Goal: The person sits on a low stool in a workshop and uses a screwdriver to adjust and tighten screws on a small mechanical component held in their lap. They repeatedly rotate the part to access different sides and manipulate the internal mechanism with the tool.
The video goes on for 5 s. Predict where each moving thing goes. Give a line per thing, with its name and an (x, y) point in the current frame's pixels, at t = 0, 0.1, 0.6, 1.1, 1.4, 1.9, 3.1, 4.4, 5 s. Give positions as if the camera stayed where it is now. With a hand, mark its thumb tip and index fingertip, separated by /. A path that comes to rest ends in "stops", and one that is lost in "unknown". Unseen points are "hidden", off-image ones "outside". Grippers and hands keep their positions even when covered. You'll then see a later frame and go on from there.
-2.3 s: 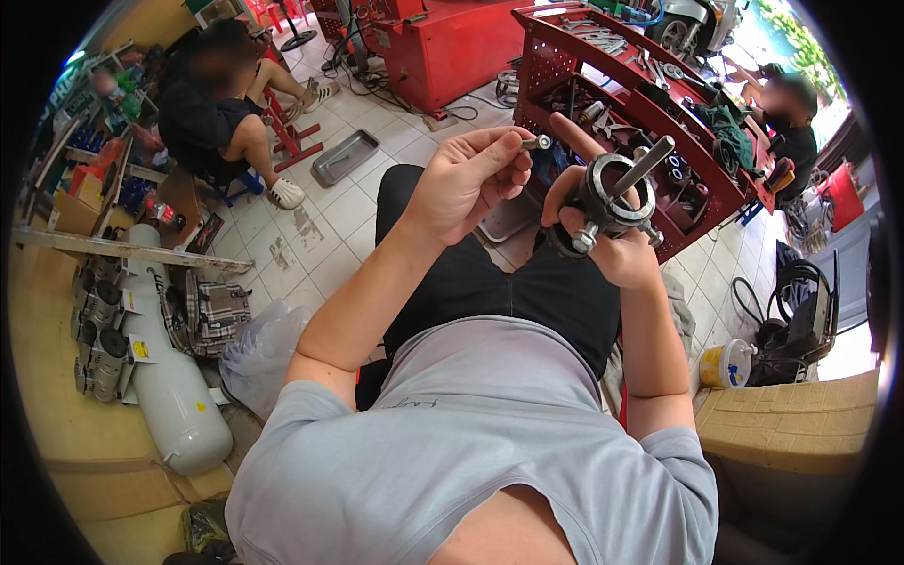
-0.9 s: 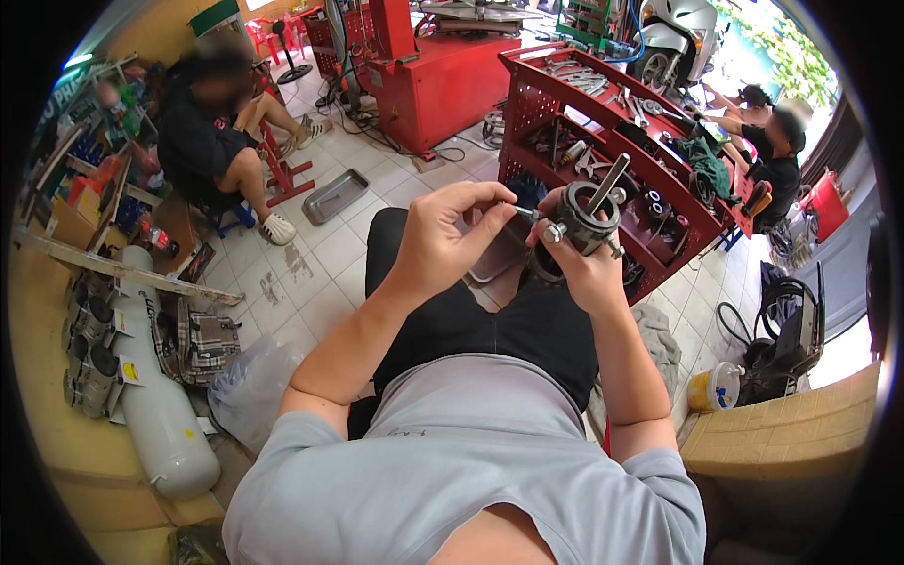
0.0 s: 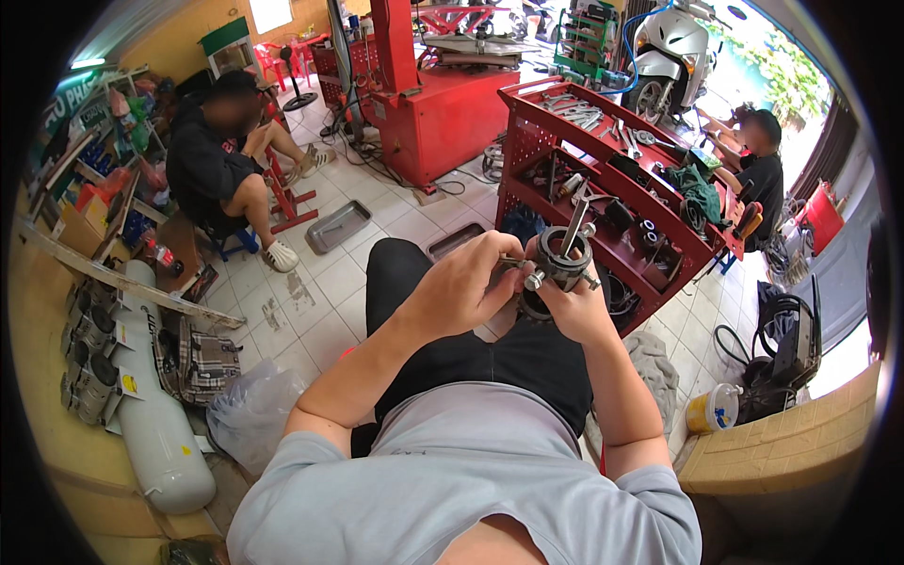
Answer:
small silver bolt: (514, 263) (514, 263) (510, 265) (516, 254) (516, 241) (514, 237) (513, 236) (515, 249) (514, 256)
left hand: (509, 269)/(519, 251) (510, 268)/(512, 252) (507, 275)/(510, 258) (502, 259)/(510, 244) (497, 250)/(504, 237) (496, 242)/(503, 228) (493, 241)/(497, 228) (494, 251)/(501, 237) (499, 261)/(508, 245)
right hand: (530, 274)/(531, 260) (526, 273)/(529, 259) (530, 278)/(531, 256) (537, 272)/(534, 256) (539, 277)/(529, 234) (537, 285)/(527, 233) (534, 285)/(523, 238) (531, 261)/(532, 248) (537, 270)/(529, 253)

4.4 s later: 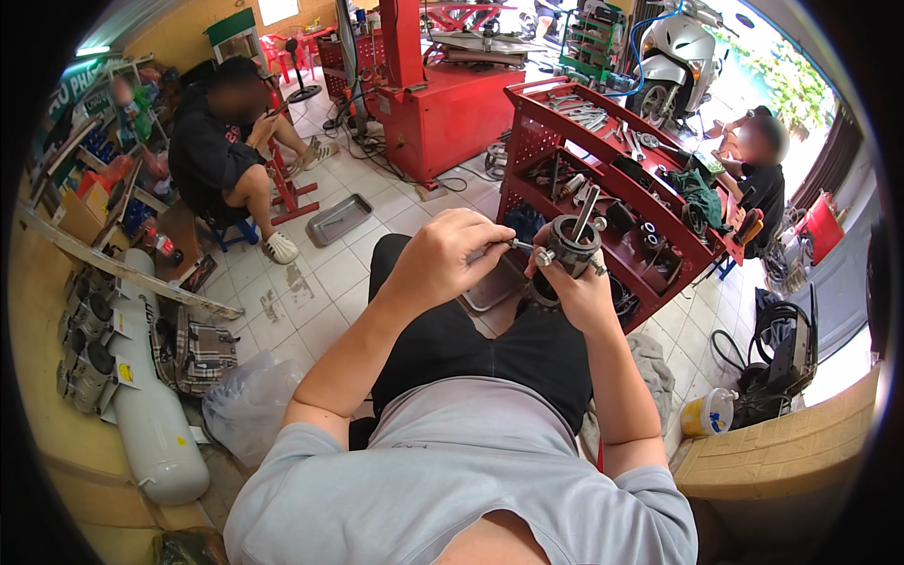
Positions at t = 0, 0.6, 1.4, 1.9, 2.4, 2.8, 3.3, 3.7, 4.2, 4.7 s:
cylindrical metal bearing puller: (569, 250) (559, 249) (580, 249) (585, 248) (585, 249) (587, 248) (581, 252) (571, 259) (565, 258) (551, 262)
small silver bolt: (520, 246) (519, 252) (527, 248) (530, 245) (533, 248) (531, 244) (526, 251) (499, 238) (535, 251) hidden
left hand: (499, 247)/(507, 233) (503, 257)/(514, 241) (523, 287)/(520, 237) (514, 284)/(511, 241) (531, 286)/(521, 245) (509, 288)/(504, 251) (523, 266)/(521, 240) (484, 230)/(500, 227) (523, 283)/(525, 259) (514, 250)/(515, 245)
right hand: (536, 258)/(536, 245) (540, 267)/(534, 250) (550, 261)/(549, 240) (552, 259)/(556, 237) (553, 257)/(554, 236) (554, 257)/(556, 236) (546, 266)/(545, 246) (538, 270)/(536, 244) (536, 272)/(531, 240) (531, 262)/(525, 252)

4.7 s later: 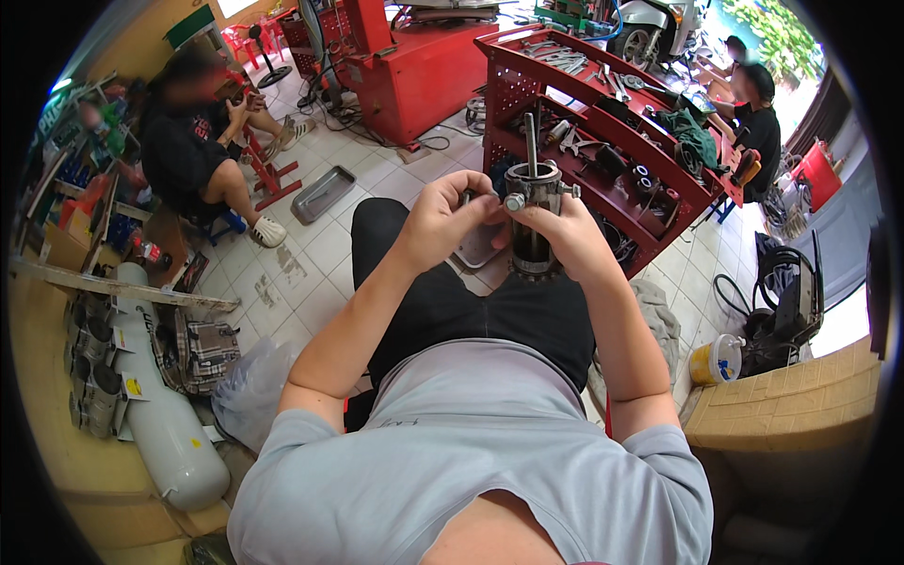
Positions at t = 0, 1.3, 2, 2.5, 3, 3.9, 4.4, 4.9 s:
cylindrical metal bearing puller: (534, 209) (541, 222) (541, 235) (535, 224) (486, 186) stops
left hand: (493, 200)/(494, 195) (508, 210)/(516, 210) (510, 226)/(521, 224) (513, 218)/(525, 219) (494, 192)/(481, 190) (426, 164)/(468, 188) (431, 172)/(484, 194) (450, 177)/(472, 188)
right hand: (513, 211)/(505, 202) (539, 236)/(497, 181) (538, 252)/(500, 201) (536, 233)/(492, 188) (523, 184)/(527, 177) (500, 197)/(503, 188) (472, 234)/(462, 214) (516, 190)/(523, 172)

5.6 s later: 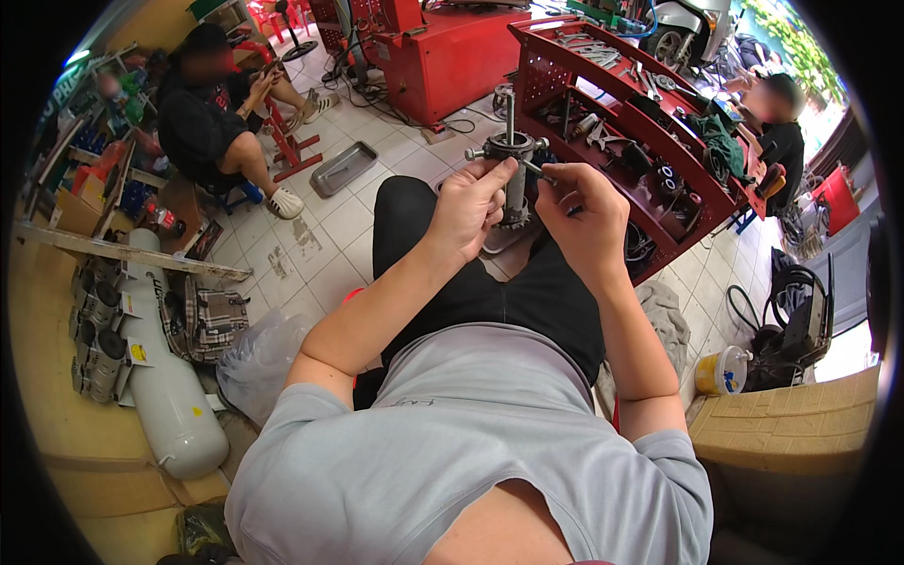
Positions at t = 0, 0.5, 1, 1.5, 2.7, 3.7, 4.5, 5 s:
cylindrical metal bearing puller: (511, 167) (514, 166) (521, 168) (516, 164) (524, 171) (514, 163) (517, 151) (519, 149)
small silver bolt: (534, 168) (529, 164) (537, 175) (538, 177) hidden hidden (537, 168) (545, 182)
left hand: (509, 163)/(510, 169) (514, 166)/(515, 172) (521, 173)/(524, 180) (517, 168)/(519, 174) (527, 175)/(531, 180) (521, 187)/(518, 177) stops
right hand: (541, 186)/(548, 169) (541, 185)/(543, 167) (536, 181)/(566, 202) (537, 191)/(557, 189) (538, 184)/(561, 203) (546, 168)/(541, 206) (539, 188)/(549, 170) (541, 188)/(563, 194)

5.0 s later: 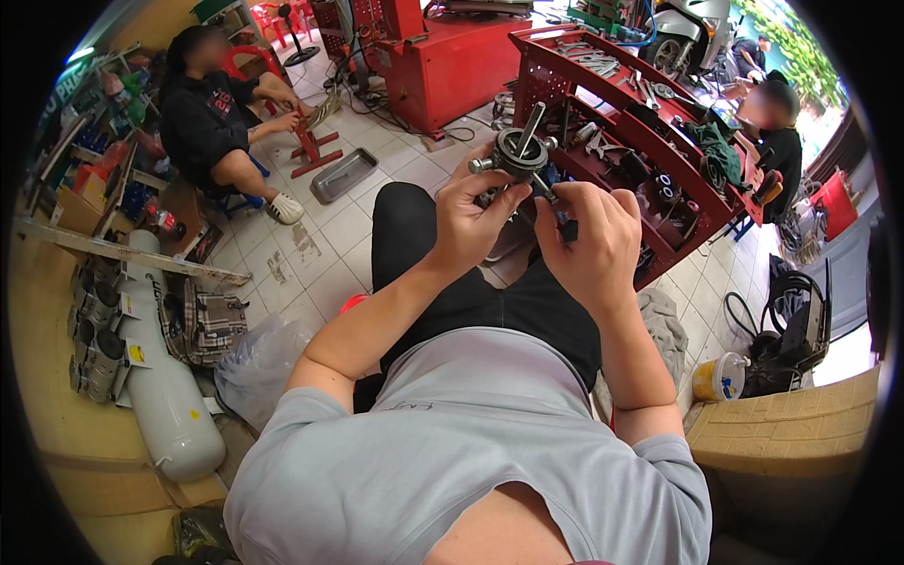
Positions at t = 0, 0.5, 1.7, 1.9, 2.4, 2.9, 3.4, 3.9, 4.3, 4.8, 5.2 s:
cylindrical metal bearing puller: (518, 158) (519, 159) (517, 158) (521, 160) (524, 170) (516, 184) stops
small silver bolt: (544, 191) (538, 192) (541, 191) (544, 198) (549, 210) (552, 233) (549, 227) stops
left hand: (521, 189)/(517, 181) (524, 196)/(520, 182) (524, 195)/(518, 180) (529, 199)/(521, 175) (532, 211)/(516, 191) (513, 214)/(503, 194) (512, 215)/(500, 194) (514, 218)/(503, 193) (524, 219)/(487, 208) (523, 218)/(492, 205) (516, 215)/(508, 189)
right hand: (540, 197)/(561, 202) (542, 205)/(566, 218) (543, 208)/(566, 209) (541, 212)/(567, 219) (543, 229)/(569, 221) (543, 241)/(565, 233) (541, 242)/(565, 225) (542, 234)/(561, 225) stops

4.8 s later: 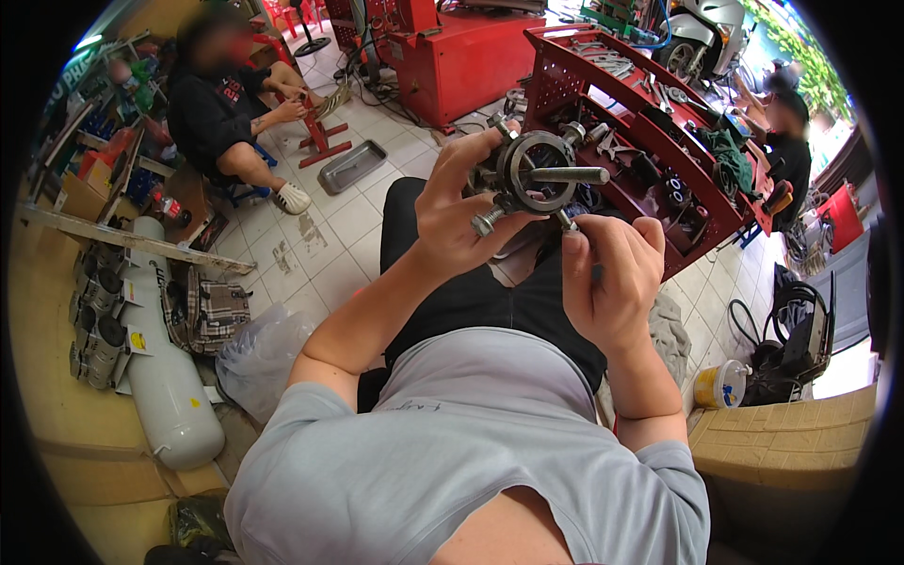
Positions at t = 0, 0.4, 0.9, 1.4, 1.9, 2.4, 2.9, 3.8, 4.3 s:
small silver bolt: (566, 223) (568, 224) (568, 225) (565, 219) (567, 222) (567, 221) (565, 213) (564, 201) (565, 202)
left hand: (539, 217)/(508, 202) (532, 214)/(527, 187) (535, 213)/(518, 180) (538, 217)/(515, 200) (532, 212)/(521, 184) (533, 211)/(523, 185) (538, 213)/(509, 196) (540, 204)/(522, 179) (542, 205)/(525, 180)
right hand: (556, 234)/(579, 220) (555, 232)/(578, 224) (559, 232)/(580, 223) (556, 235)/(582, 223) (553, 234)/(582, 217) (554, 234)/(580, 220) (556, 225)/(578, 219) (559, 214)/(578, 207) (559, 214)/(580, 208)

